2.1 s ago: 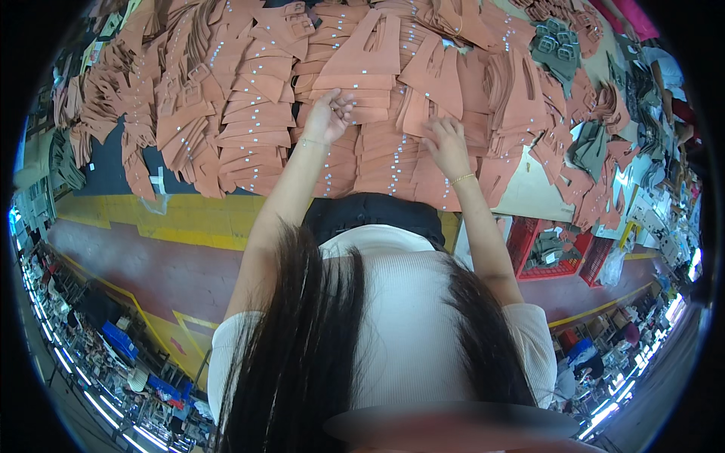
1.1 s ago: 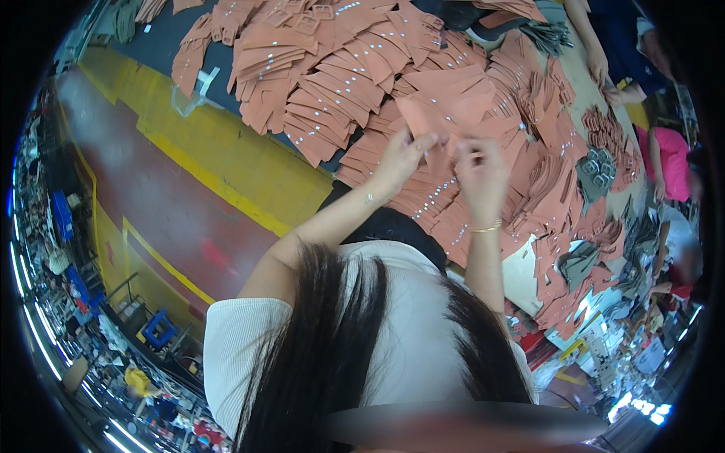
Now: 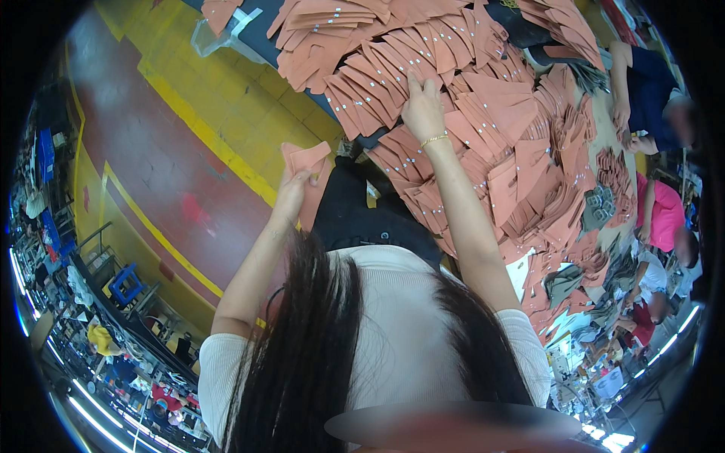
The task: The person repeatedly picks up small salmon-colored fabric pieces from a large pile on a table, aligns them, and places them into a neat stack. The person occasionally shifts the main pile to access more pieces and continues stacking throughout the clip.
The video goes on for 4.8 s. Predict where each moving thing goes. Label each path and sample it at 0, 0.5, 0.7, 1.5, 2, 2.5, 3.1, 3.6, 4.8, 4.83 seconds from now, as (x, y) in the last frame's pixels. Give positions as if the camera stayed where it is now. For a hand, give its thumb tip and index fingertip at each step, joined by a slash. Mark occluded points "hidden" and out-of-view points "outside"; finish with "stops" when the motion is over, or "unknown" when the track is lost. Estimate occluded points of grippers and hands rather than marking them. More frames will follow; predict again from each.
salmon slotted fabric piece: (308, 168) (306, 169) (307, 168) (310, 167) (309, 152) (310, 149) (334, 157) (383, 130) (529, 271) (528, 266)
salmon fabric piece with buckles: hidden hidden hidden hidden hidden hidden (442, 34) (442, 84) (548, 279) (546, 273)
left hand: (307, 168)/(309, 160) (304, 169)/(308, 159) (304, 170)/(308, 159) (308, 167)/(311, 159) (308, 157)/(311, 146) (310, 157)/(310, 144) (322, 160)/(325, 153) (375, 109)/(391, 116) (536, 271)/(532, 269) (533, 268)/(527, 267)
right hand: (412, 99)/(412, 73) (400, 112)/(396, 88) (396, 117)/(394, 92) (386, 127)/(386, 100) (418, 99)/(420, 75) (429, 88)/(435, 66) (429, 48)/(433, 46) (450, 94)/(455, 90) (490, 320)/(490, 318) (489, 318)/(489, 316)

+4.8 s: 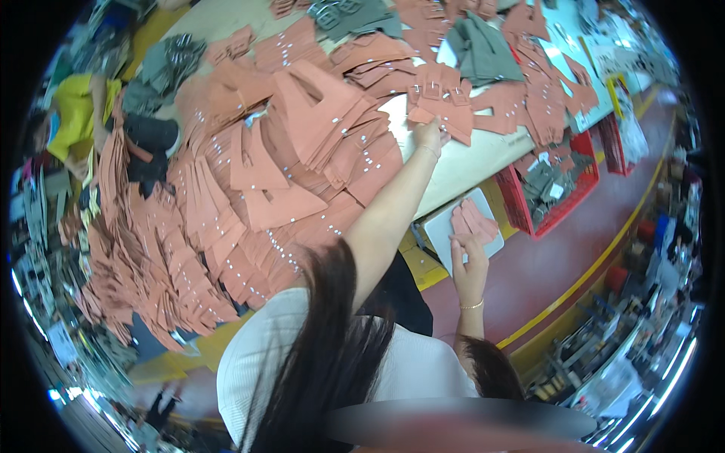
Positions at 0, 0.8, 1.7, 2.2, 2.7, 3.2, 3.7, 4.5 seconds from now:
salmon slotted fabric piece: hidden (281, 197) (302, 224) (298, 234) (257, 254) (216, 273) (220, 317) (244, 353)
left hand: (442, 111)/(442, 116) (280, 267)/(291, 276) (202, 231)/(207, 228) (231, 253)/(239, 247) (233, 228)/(238, 228) (228, 289)/(224, 276) (221, 319)/(223, 305) (244, 357)/(245, 345)
right hand: (457, 240)/(456, 237) (311, 200)/(311, 174) (319, 205)/(324, 192) (310, 210)/(320, 193) (266, 226)/(273, 214) (236, 266)/(239, 258) (249, 278)/(261, 266) (172, 216)/(172, 212)

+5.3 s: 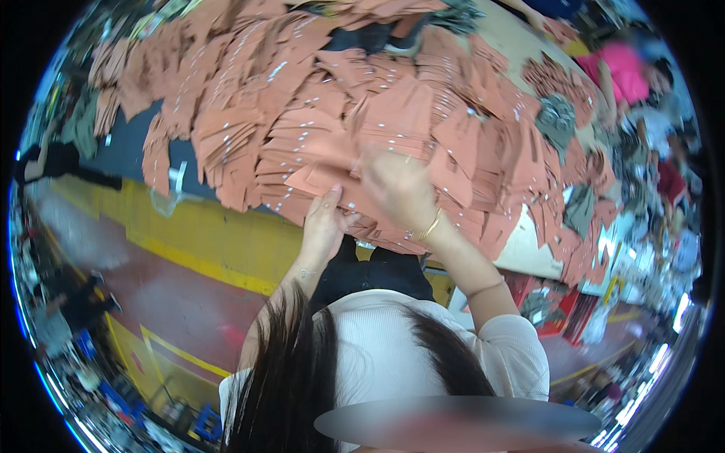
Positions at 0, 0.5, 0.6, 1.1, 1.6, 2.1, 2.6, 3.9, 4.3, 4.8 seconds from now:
salmon slotted fabric piece: (323, 181) (493, 211) (518, 227) (535, 221) hidden hidden hidden hidden hidden hidden
salmon fabric piece with buckles: (338, 147) (525, 214) (542, 225) (547, 215) stops
left hand: (336, 193)/(348, 191) (493, 213)/(495, 222) (523, 224)/(523, 230) (536, 219)/(528, 231) (460, 215)/(453, 229) (348, 184)/(357, 193) (362, 137)/(370, 136) (375, 134)/(381, 134) (372, 130)/(376, 130) (375, 121)/(382, 119)
right hand: (370, 167)/(373, 157) (488, 251)/(496, 246) (510, 270)/(517, 267) (521, 287)/(522, 285) (489, 219)/(490, 213) (450, 196)/(468, 186) (452, 196)/(470, 190) (463, 204)/(466, 190) (460, 201)/(463, 190) (460, 192)/(464, 184)

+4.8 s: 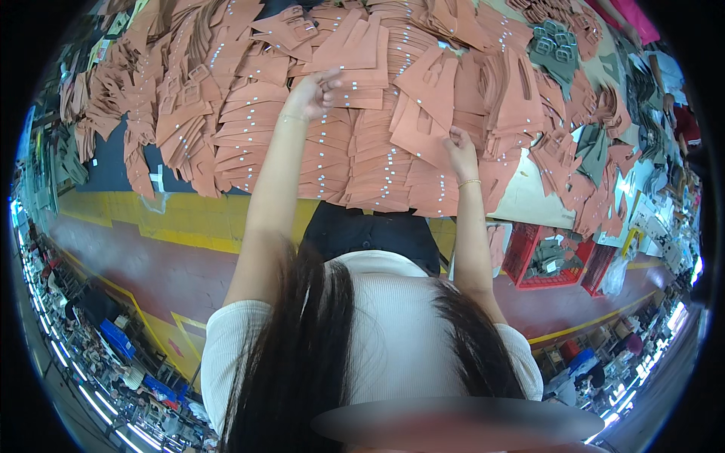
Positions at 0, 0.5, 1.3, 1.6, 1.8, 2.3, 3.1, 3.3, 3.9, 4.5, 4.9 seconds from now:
salmon slotted fabric piece: hidden hidden hidden (365, 87) (365, 87) (354, 105) (367, 100) (360, 107) (422, 108) (418, 120) (460, 175)
left hand: (328, 77)/(337, 72) (332, 120)/(344, 112) (335, 88)/(340, 88) (330, 78)/(335, 75) (327, 74)/(334, 72) (329, 80)/(334, 82) (334, 69)/(336, 67) (328, 66)/(330, 64) (330, 87)/(335, 85) (338, 109)/(334, 105) (330, 117)/(328, 109)
right hand: (443, 138)/(449, 128) (440, 144)/(449, 132) (442, 146)/(455, 133) (430, 128)/(437, 117) (392, 99)/(393, 101) (362, 100)/(370, 113) (368, 108)/(384, 102) (372, 109)/(378, 110) (447, 136)/(449, 139) (439, 139)/(445, 142) (480, 164)/(486, 174)

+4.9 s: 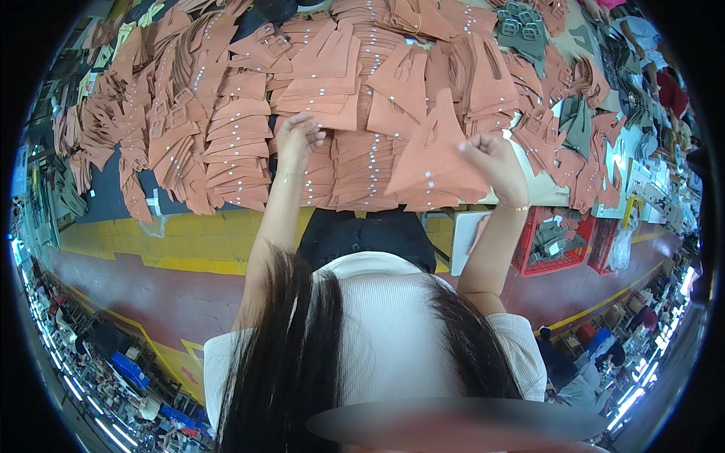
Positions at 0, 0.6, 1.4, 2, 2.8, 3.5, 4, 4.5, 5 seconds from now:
salmon slotted fabric piece: (437, 159) (457, 161) (242, 223) (250, 251) (239, 250) (239, 246) (255, 233) (257, 242) (252, 250)
salmon slotted fabric piece: (401, 79) (409, 54) (270, 220) (276, 251) (264, 240) (259, 239) (273, 232) (278, 238) (274, 244)
salmon fabric piece with buckles: hidden hidden hidden (245, 87) (254, 93) (230, 110) (391, 40) (397, 58) (399, 66)
left hand: (310, 124)/(307, 117) (392, 101)/(386, 84) (251, 220)/(255, 208) (253, 248)/(267, 244) (241, 260)/(249, 237) (228, 258)/(241, 236) (246, 236)/(260, 227) (255, 239)/(270, 232) (251, 247)/(264, 239)
right hand: (457, 145)/(465, 154) (482, 175)/(491, 178) (299, 185)/(315, 177) (257, 127)/(257, 117) (259, 121)/(261, 120) (239, 113)/(244, 103) (401, 51)/(399, 45) (368, 91)/(370, 85) (254, 151)/(256, 141)

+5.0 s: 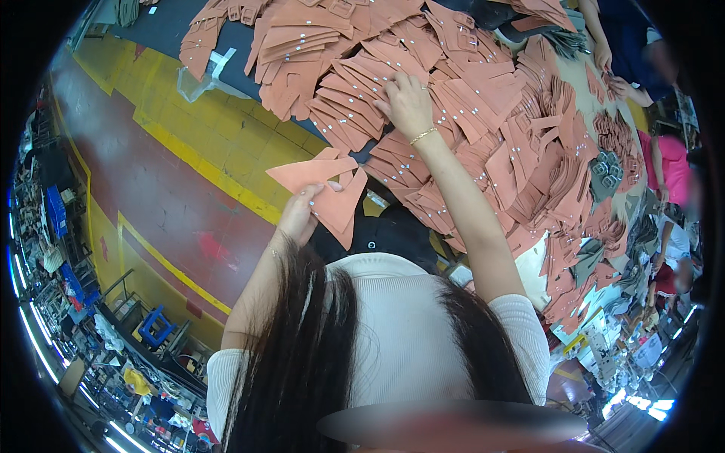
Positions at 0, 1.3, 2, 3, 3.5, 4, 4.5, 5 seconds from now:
salmon slotted fabric piece: (325, 189) (361, 156) (552, 272) hidden hidden hidden hidden hidden
salmon slotted fabric piece: (336, 196) (368, 161) (550, 278) hidden hidden hidden hidden hidden
salmon fabric piece with buckles: (532, 134) (532, 134) (532, 134) (522, 136) (538, 141) (597, 205) (599, 219) (534, 138)
salmon fabric piece with buckles: (394, 62) (394, 136) (579, 284) (590, 262) stops
salmon slotted fabric piece: hidden hidden hidden hidden hidden (524, 134) (520, 140) (513, 148)
left hand: (319, 184)/(336, 185) (377, 167)/(389, 155) (551, 272)/(547, 274) (488, 162)/(488, 167) (501, 154)/(495, 156) (509, 114)/(506, 105) (510, 131)/(513, 125) (489, 122)/(495, 111)
right hand: (381, 99)/(391, 94) (407, 184)/(404, 171) (494, 289)/(499, 288) (516, 158)/(520, 164) (539, 148)/(541, 159) (593, 214)/(593, 226) (587, 230)/(589, 241) (549, 168)/(547, 175)

